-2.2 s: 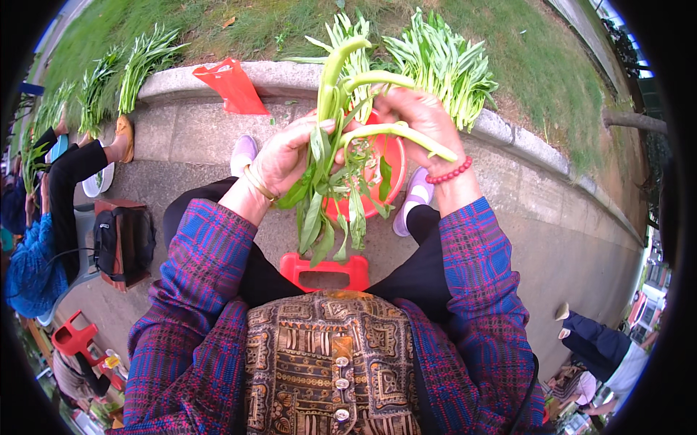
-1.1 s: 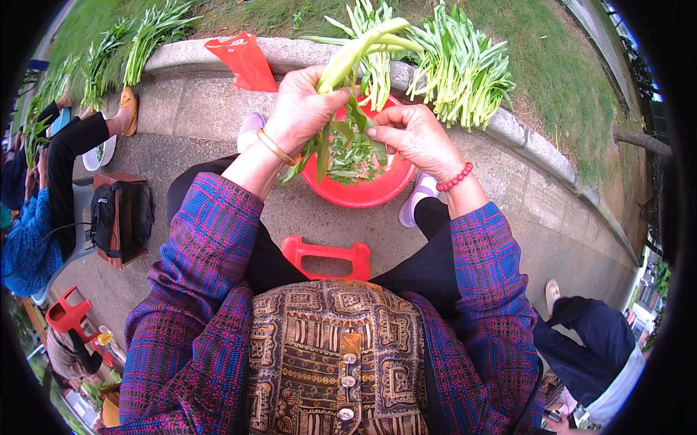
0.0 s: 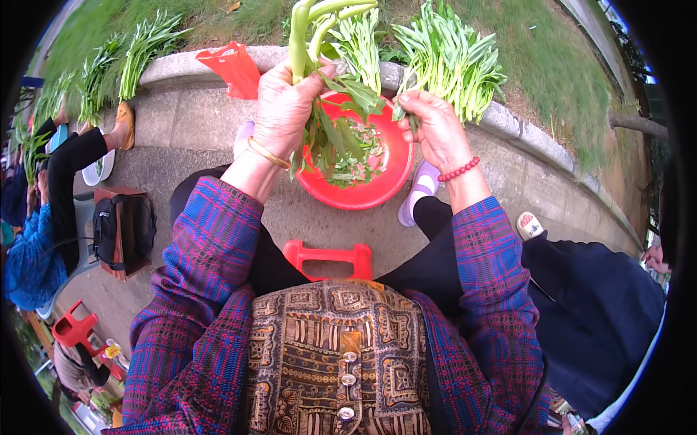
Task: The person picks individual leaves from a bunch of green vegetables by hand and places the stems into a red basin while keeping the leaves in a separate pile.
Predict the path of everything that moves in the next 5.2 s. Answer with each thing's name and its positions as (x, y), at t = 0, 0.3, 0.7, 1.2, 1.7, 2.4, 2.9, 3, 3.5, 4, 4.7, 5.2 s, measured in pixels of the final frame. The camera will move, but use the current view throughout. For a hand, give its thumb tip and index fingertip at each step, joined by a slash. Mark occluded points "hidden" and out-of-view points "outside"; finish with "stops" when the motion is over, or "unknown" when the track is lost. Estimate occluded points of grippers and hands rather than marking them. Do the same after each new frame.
bunch of water spinach: (311, 87) (332, 100) (327, 99) (339, 111) (315, 107) (343, 118) (330, 129) (323, 129) (347, 137) (350, 134) (343, 120) (322, 104)
left hand: (336, 73)/(336, 68) (353, 91)/(353, 85) (352, 90)/(352, 84) (363, 104)/(364, 96) (332, 91)/(341, 80) (361, 123)/(374, 107) (350, 104)/(355, 105) (340, 98)/(343, 99) (362, 116)/(367, 110) (371, 118)/(375, 107) (364, 96)/(371, 87) (332, 66)/(343, 59)
right hand: (397, 99)/(393, 101) (369, 118)/(368, 122) (388, 98)/(381, 98) (360, 118)/(357, 124) (380, 131)/(380, 127) (384, 105)/(376, 97) (407, 101)/(397, 99) (403, 103)/(396, 102) (380, 105)/(376, 107) (389, 110)/(384, 103) (387, 149)/(385, 148) (401, 217)/(399, 206)

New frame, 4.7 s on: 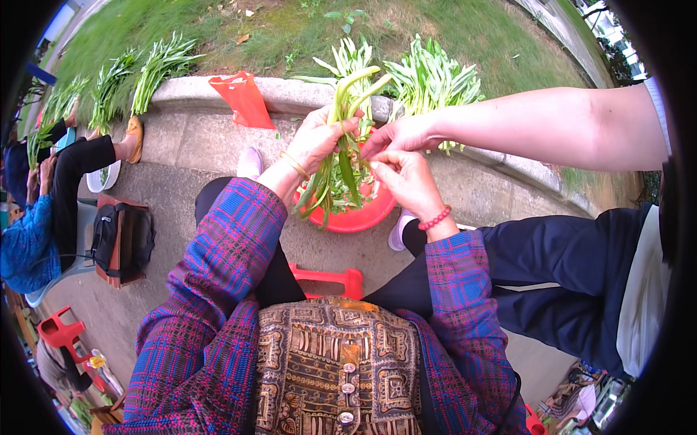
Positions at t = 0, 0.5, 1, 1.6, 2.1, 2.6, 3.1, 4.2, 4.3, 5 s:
bunch of water spinach: (338, 141) (320, 126) (324, 126) (325, 123) (321, 122) (322, 134) (321, 132) (328, 133) (328, 132) (316, 131)
left hand: (356, 121)/(362, 114) (330, 94)/(339, 89) (334, 97)/(340, 91) (335, 98)/(343, 92) (340, 105)/(347, 95) (341, 128)/(350, 113) (344, 126)/(353, 113) (349, 125)/(363, 113) (350, 124)/(362, 115) (339, 118)/(351, 112)
right hand: (374, 166)/(374, 166) (387, 225)/(386, 218) (391, 212)/(390, 205) (392, 208)/(389, 197) (401, 198)/(403, 188) (409, 181)/(409, 174) (408, 199)/(406, 191) (394, 160)/(393, 153) (386, 163)/(383, 160) (380, 153)/(378, 138)

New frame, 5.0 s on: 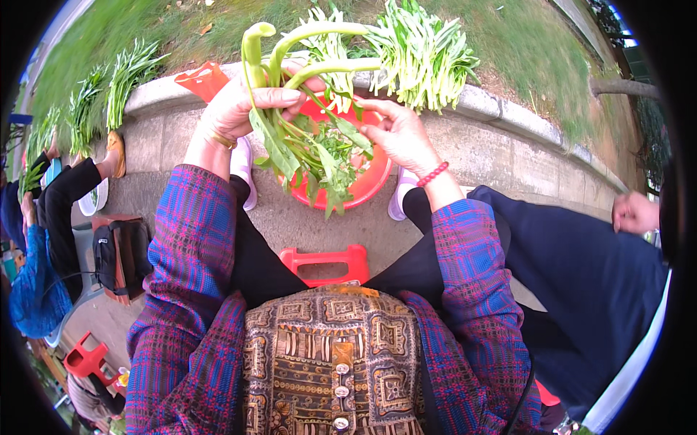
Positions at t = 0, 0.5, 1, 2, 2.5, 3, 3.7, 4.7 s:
bunch of water spinach: (279, 114) (277, 113) (275, 92) (274, 102) (279, 101) (269, 99) (276, 97) (268, 96)
left hand: (301, 95)/(317, 85) (299, 96)/(315, 83) (291, 61)/(305, 54) (298, 80)/(307, 70) (300, 69)/(309, 61) (285, 59)/(291, 51) (292, 58)/(299, 51) (280, 55)/(283, 49)
right hand: (362, 123)/(357, 107) (360, 131)/(353, 125) (369, 124)/(359, 119) (361, 127)/(356, 129) (365, 109)/(362, 113) (364, 133)/(359, 124) (359, 126)/(362, 106) (346, 143)/(345, 123)

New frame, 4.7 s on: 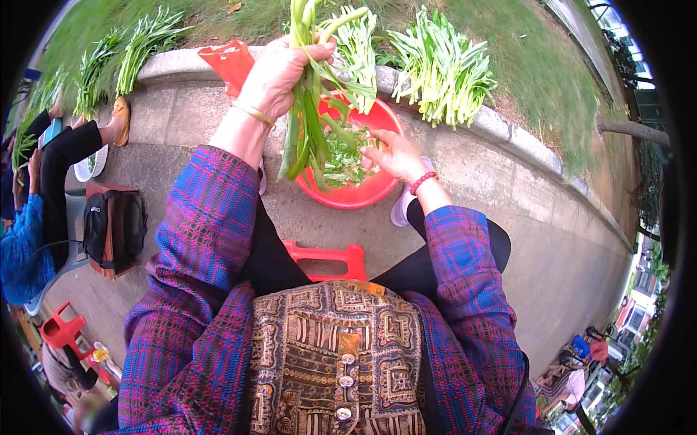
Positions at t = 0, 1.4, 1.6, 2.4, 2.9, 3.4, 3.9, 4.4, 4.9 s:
bunch of water spinach: (308, 85) (417, 108) (409, 104) (396, 108) (393, 110) (397, 109) (390, 110) stops
left hand: (330, 46)/(330, 41) (365, 82)/(366, 77) (395, 90)/(395, 84) (377, 69)/(378, 70) (367, 67)/(373, 65) (371, 72)/(373, 60) (377, 67)/(377, 57) (386, 70)/(392, 72) (384, 73)/(385, 76)
right hand: (369, 144)/(369, 124) (416, 100)/(408, 91) (405, 101)/(400, 90) (393, 111)/(386, 98) (388, 117)/(381, 108) (392, 115)/(385, 102) (386, 119)/(377, 104) (385, 123)/(377, 106) (380, 114)/(375, 103)

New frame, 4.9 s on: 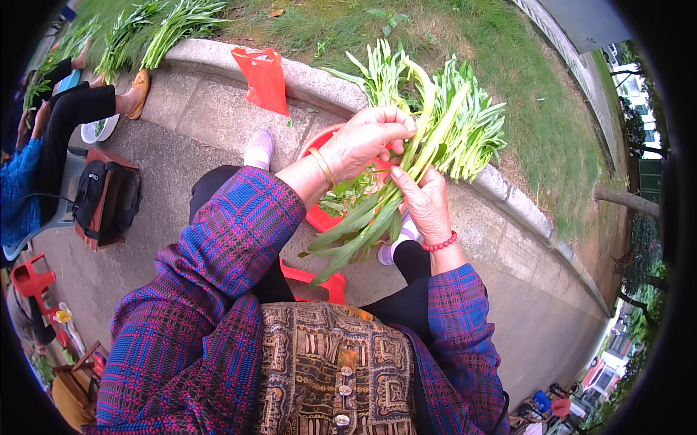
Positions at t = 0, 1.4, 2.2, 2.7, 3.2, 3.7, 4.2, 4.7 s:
bunch of water spinach: (408, 169) (405, 165) (435, 160) (422, 158) (431, 160) (441, 163) (433, 159) (439, 157)
left hand: (413, 129)/(413, 131) (405, 142)/(406, 141) (372, 154)/(363, 155) (398, 165)/(396, 148) (374, 136)/(373, 123) (379, 139)/(380, 128) (389, 155)/(388, 157) (382, 159)/(382, 165)
right hand: (398, 166)/(396, 153) (397, 174)/(394, 163) (437, 156)/(427, 145) (423, 146)/(416, 138) (441, 151)/(431, 137) (448, 151)/(435, 141) (434, 150)/(426, 144) (442, 146)/(434, 138)

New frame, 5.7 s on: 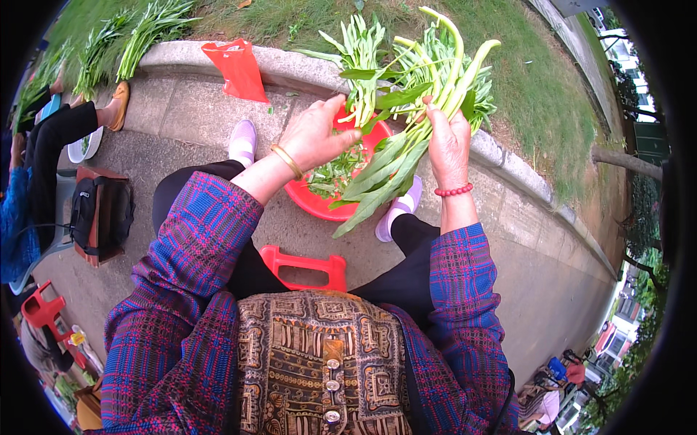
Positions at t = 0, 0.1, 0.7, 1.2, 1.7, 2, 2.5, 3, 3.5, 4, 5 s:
bunch of water spinach: (425, 122) (428, 124) (353, 129) (345, 117) (349, 128) (345, 124) (338, 119) (340, 117) (344, 106) (338, 106) (321, 108)
left hand: (350, 125)/(348, 117) (347, 151)/(347, 135) (369, 134)/(374, 121) (351, 120)/(367, 116) (359, 121)/(369, 123) (354, 115)/(364, 118) (351, 109)/(361, 111) (351, 109)/(359, 111) (349, 113)/(355, 110) (343, 97)/(354, 96) (304, 73)/(323, 85)
right hand: (432, 107)/(425, 101) (431, 109)/(424, 104) (358, 125)/(359, 117) (404, 116)/(397, 112) (381, 114)/(381, 112) (379, 111)/(383, 99) (388, 109)/(383, 105) (385, 113)/(376, 110) (362, 115)/(359, 118) (368, 117)/(359, 119) (395, 108)/(384, 101)

